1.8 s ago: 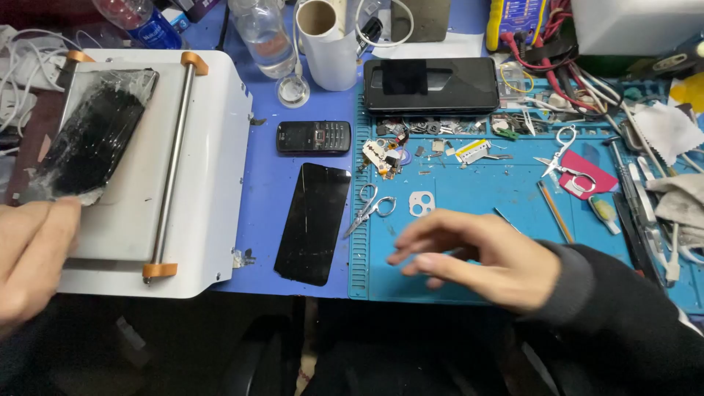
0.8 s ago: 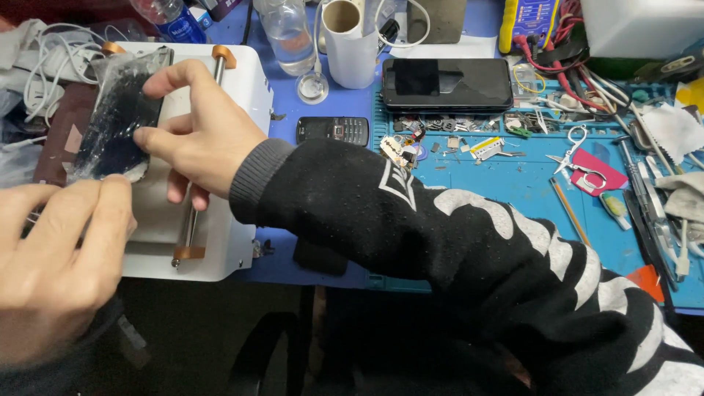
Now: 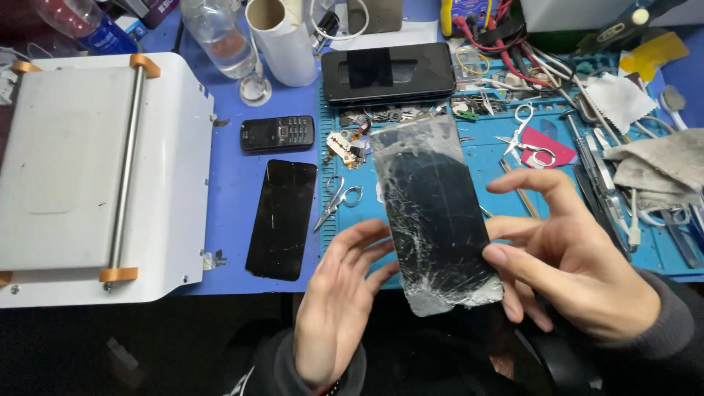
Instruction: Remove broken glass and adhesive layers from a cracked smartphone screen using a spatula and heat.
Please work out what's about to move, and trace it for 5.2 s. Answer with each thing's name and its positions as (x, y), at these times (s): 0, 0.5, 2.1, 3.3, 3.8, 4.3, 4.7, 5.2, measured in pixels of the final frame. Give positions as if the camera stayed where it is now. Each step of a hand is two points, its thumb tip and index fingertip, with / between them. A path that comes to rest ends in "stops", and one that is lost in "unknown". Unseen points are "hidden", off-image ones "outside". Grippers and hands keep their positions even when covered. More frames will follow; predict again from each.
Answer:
cracked smartphone screen: (436, 215) (418, 219) (408, 199) (384, 188) (386, 189) (423, 194) stops
clear plastic film: hidden hidden (416, 209) (514, 275) (511, 239) (506, 188) (443, 180) (445, 178)
left hand: (331, 258)/(374, 221) (360, 167)/(447, 168) (366, 175)/(414, 164) (329, 185)/(382, 159) (322, 183)/(373, 154) (380, 175)/(439, 167) (391, 178)/(433, 167) (388, 178)/(426, 164)
right hand: (499, 258)/(494, 192) (463, 253)/(458, 208) (455, 223)/(435, 207) (607, 293)/(587, 279) unknown

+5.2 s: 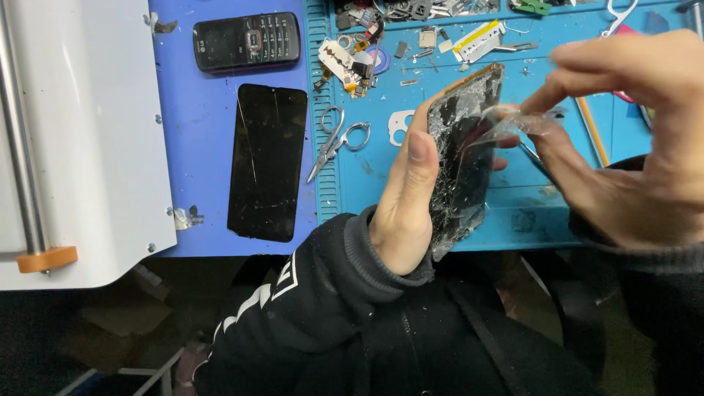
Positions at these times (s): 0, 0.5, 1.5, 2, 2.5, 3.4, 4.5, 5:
cracked smartphone screen: (461, 157) (434, 152) (418, 166) (376, 152) (484, 198) (512, 154) (406, 159) (395, 162)
clear plastic film: (500, 132) (481, 160) (586, 265) (670, 309) outside hidden hidden hidden
left hand: (412, 139)/(472, 101) (367, 130)/(475, 119) (310, 143)/(398, 92) (276, 146)/(353, 86) (495, 191)/(557, 111) (446, 173)/(527, 98) (339, 221)/(422, 95) (321, 218)/(423, 131)
right hand: (541, 124)/(566, 61) (549, 186)/(518, 163) (649, 296)/(640, 278) unknown

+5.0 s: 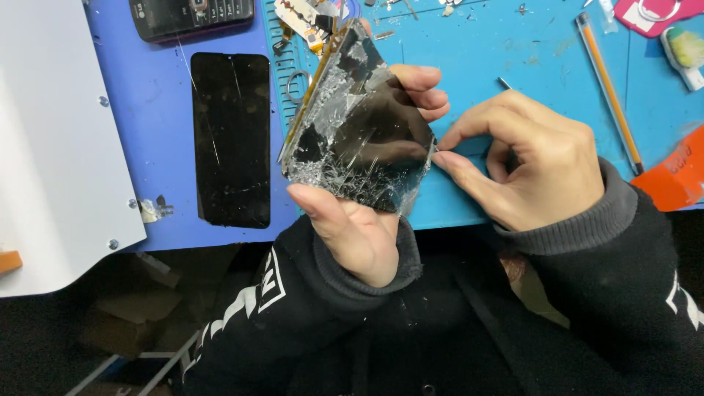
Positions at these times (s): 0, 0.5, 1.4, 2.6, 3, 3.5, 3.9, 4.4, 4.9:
cracked smartphone screen: (359, 126) (319, 125) (357, 121) (393, 135) (373, 133) (362, 142) (343, 147) (384, 128) (380, 112)
thin metal spatula: (507, 86) (507, 86) (507, 86) (507, 86) (507, 86) (507, 86) (507, 86) (626, 127) (703, 114)
left hand: (280, 196)/(388, 90) (227, 190)/(319, 91) (259, 190)/(345, 60) (431, 167)/(329, 71) (412, 180)/(339, 82) (377, 195)/(362, 91) (316, 194)/(361, 96) (337, 182)/(368, 78) (296, 159)/(372, 72)
right hand: (442, 159)/(454, 140) (479, 173)/(479, 155) (594, 143)/(603, 122) outside outside outside unknown

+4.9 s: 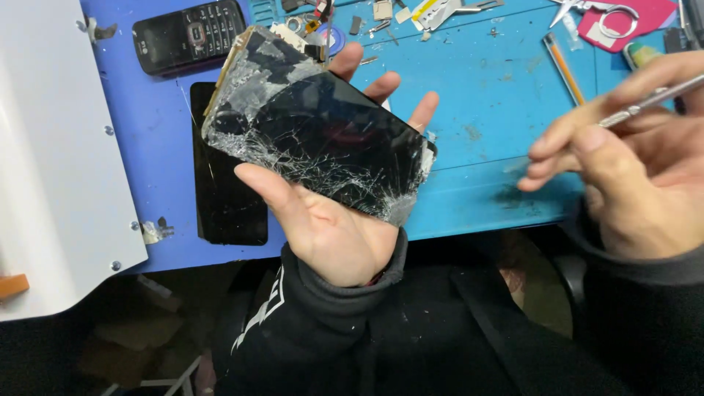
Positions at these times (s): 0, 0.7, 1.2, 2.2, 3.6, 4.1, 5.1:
cracked smartphone screen: (319, 124) (322, 129) (320, 133) (317, 138) (312, 150) (306, 156) (315, 145)
thin metal spatula: (638, 108) (556, 93) (547, 96) (549, 106) (546, 128) (541, 125) (548, 125)
left hand: (231, 176)/(308, 85) (225, 172)/(314, 79) (236, 183)/(333, 95) (235, 192)/(333, 98) (232, 206)/(297, 87) (235, 227)/(330, 132) (240, 197)/(323, 117)
right hand: (584, 126)/(608, 96) (515, 101)/(544, 89) (504, 102)/(533, 90) (500, 116)/(528, 97) (508, 119)/(518, 123) (505, 114)/(517, 119) (505, 122)/(525, 122)

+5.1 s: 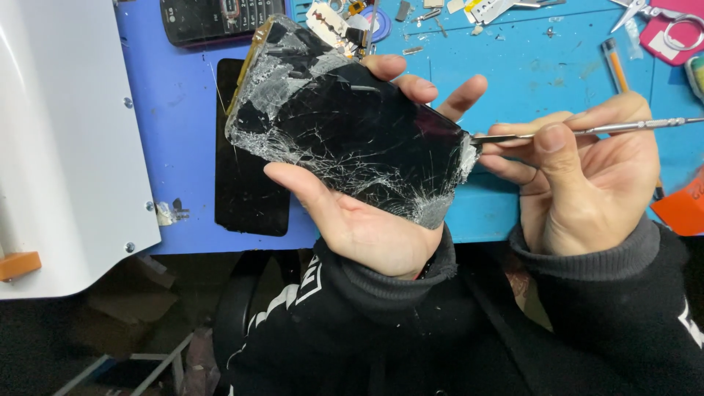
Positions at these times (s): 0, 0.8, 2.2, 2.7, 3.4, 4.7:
cracked smartphone screen: (350, 126) (337, 121) (337, 113) (334, 110) (365, 103) (359, 84)
thin metal spatula: (591, 130) (585, 141) (578, 120) (631, 174) (587, 100) (574, 112)
left hand: (267, 174)/(363, 96) (258, 191)/(346, 83) (256, 170)/(348, 64) (250, 175)/(323, 59) (262, 137)/(360, 30) (310, 139)/(430, 105)
right hand: (551, 121)/(572, 123) (534, 139)/(561, 142) (522, 132)/(553, 123) (533, 128)/(562, 139) (547, 105)/(562, 100) (543, 113)/(570, 102)

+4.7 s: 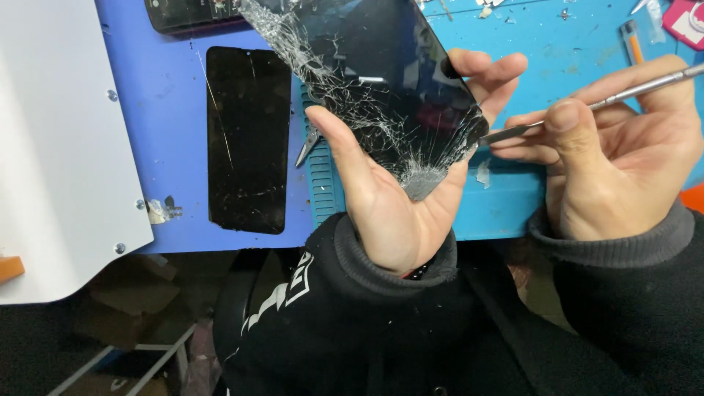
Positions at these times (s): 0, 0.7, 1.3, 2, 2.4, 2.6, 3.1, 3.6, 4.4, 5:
cracked smartphone screen: (368, 72) (369, 74) (374, 76) (393, 61) (380, 57) (380, 59) (362, 50) (367, 57) (364, 60) (363, 63)
thin metal spatula: (596, 106) (596, 110) (590, 113) (609, 106) (614, 100) (604, 104) (604, 103) (587, 111) (580, 116) (578, 112)
left hand: (315, 130)/(444, 95) (317, 122)/(431, 84) (318, 135)/(428, 94) (316, 99)/(453, 31) (308, 102)/(443, 24) (305, 104)/(435, 25) (303, 108)/(420, 58) (315, 119)/(432, 82) (315, 122)/(432, 84) (309, 118)/(423, 74)
right hand: (564, 106)/(591, 95) (558, 111)/(583, 107) (551, 109)/(571, 108) (529, 128)/(542, 123) (533, 114)/(547, 109) (523, 128)/(534, 123) (532, 113)/(558, 111) (534, 111)/(562, 110) (528, 116)/(554, 107) (515, 126)/(543, 115)

